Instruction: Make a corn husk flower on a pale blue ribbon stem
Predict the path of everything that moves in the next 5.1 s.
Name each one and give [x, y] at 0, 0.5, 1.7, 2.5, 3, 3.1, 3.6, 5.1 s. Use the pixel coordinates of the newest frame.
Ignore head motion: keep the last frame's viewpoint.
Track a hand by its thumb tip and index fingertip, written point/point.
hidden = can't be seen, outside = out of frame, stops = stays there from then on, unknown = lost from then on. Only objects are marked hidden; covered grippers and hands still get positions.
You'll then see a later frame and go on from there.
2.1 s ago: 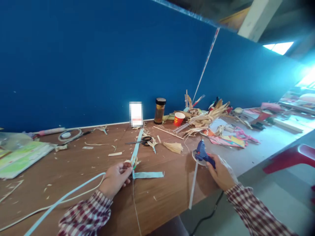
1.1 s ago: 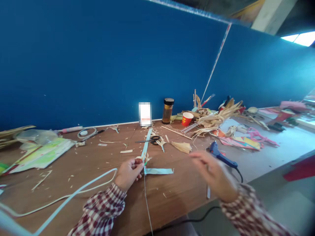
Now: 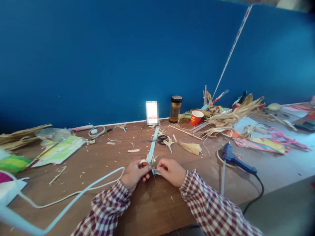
right hand: [158, 169]/[158, 172] [159, 169]/[158, 174] [159, 173]/[159, 177] [158, 169]/[160, 171] [156, 170]/[159, 171] [156, 170]/[159, 171] [156, 169]/[158, 171] [156, 166]/[155, 162]

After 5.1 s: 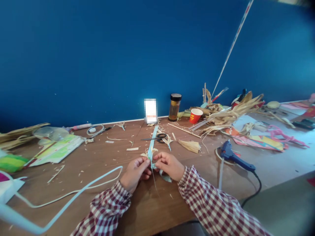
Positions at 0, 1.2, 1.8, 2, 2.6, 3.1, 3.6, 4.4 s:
left hand: [152, 160]/[151, 164] [156, 167]/[153, 157] [156, 169]/[155, 157] [153, 161]/[155, 160] [158, 169]/[156, 166] [157, 167]/[155, 166] [153, 165]/[151, 167] [153, 164]/[156, 162]
right hand: [154, 164]/[154, 160] [155, 160]/[157, 165] [154, 160]/[154, 162] [155, 159]/[155, 163] [154, 160]/[154, 159] [156, 160]/[157, 161] [160, 156]/[160, 159] [155, 161]/[157, 165]

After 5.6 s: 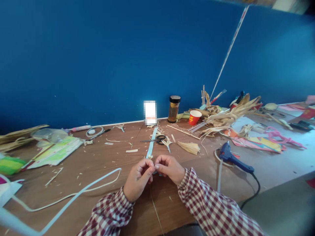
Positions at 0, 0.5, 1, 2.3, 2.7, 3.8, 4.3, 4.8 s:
left hand: [154, 166]/[153, 169] [141, 159]/[144, 169] [137, 154]/[139, 148] [148, 165]/[152, 162] [139, 157]/[141, 158] [151, 167]/[155, 163] [149, 168]/[152, 165] [130, 156]/[137, 161]
right hand: [154, 166]/[156, 167] [164, 152]/[165, 157] [167, 150]/[167, 155] [154, 165]/[146, 163] [154, 164]/[147, 162] [155, 162]/[151, 158] [154, 163]/[149, 159] [164, 153]/[164, 164]

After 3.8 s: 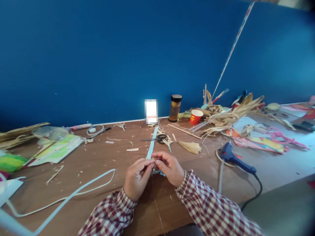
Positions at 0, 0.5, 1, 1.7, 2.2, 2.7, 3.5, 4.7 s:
corn husk flower stem with pale blue ribbon: [154, 170] [154, 170] [154, 170] [154, 170] [154, 170] [154, 170] [154, 169] [156, 158]
left hand: [152, 166]/[156, 163] [150, 167]/[153, 165] [131, 155]/[138, 160] [145, 160]/[148, 157] [152, 166]/[156, 161] [143, 159]/[146, 160] [153, 171]/[152, 172] [158, 159]/[155, 160]
right hand: [156, 162]/[152, 157] [155, 162]/[150, 158] [165, 152]/[165, 164] [167, 146]/[170, 159] [156, 159]/[162, 174] [158, 159]/[161, 168] [166, 143]/[167, 141] [165, 147]/[167, 145]

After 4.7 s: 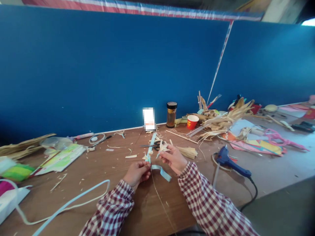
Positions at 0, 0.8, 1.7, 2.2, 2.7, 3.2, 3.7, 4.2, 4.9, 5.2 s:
small corn husk flower: [163, 148] [155, 154] [155, 155] stops
left hand: [154, 164]/[151, 166] [150, 161]/[150, 163] [148, 160]/[149, 163] [149, 160]/[150, 163] [154, 164]/[150, 163] stops
right hand: [160, 153]/[162, 151] [152, 159]/[156, 158] [151, 161]/[155, 159] [151, 161]/[155, 161] [151, 161]/[154, 159] [151, 163]/[154, 165] [151, 164]/[153, 165] [151, 165]/[153, 166] [151, 163]/[154, 165] [151, 162]/[153, 164]

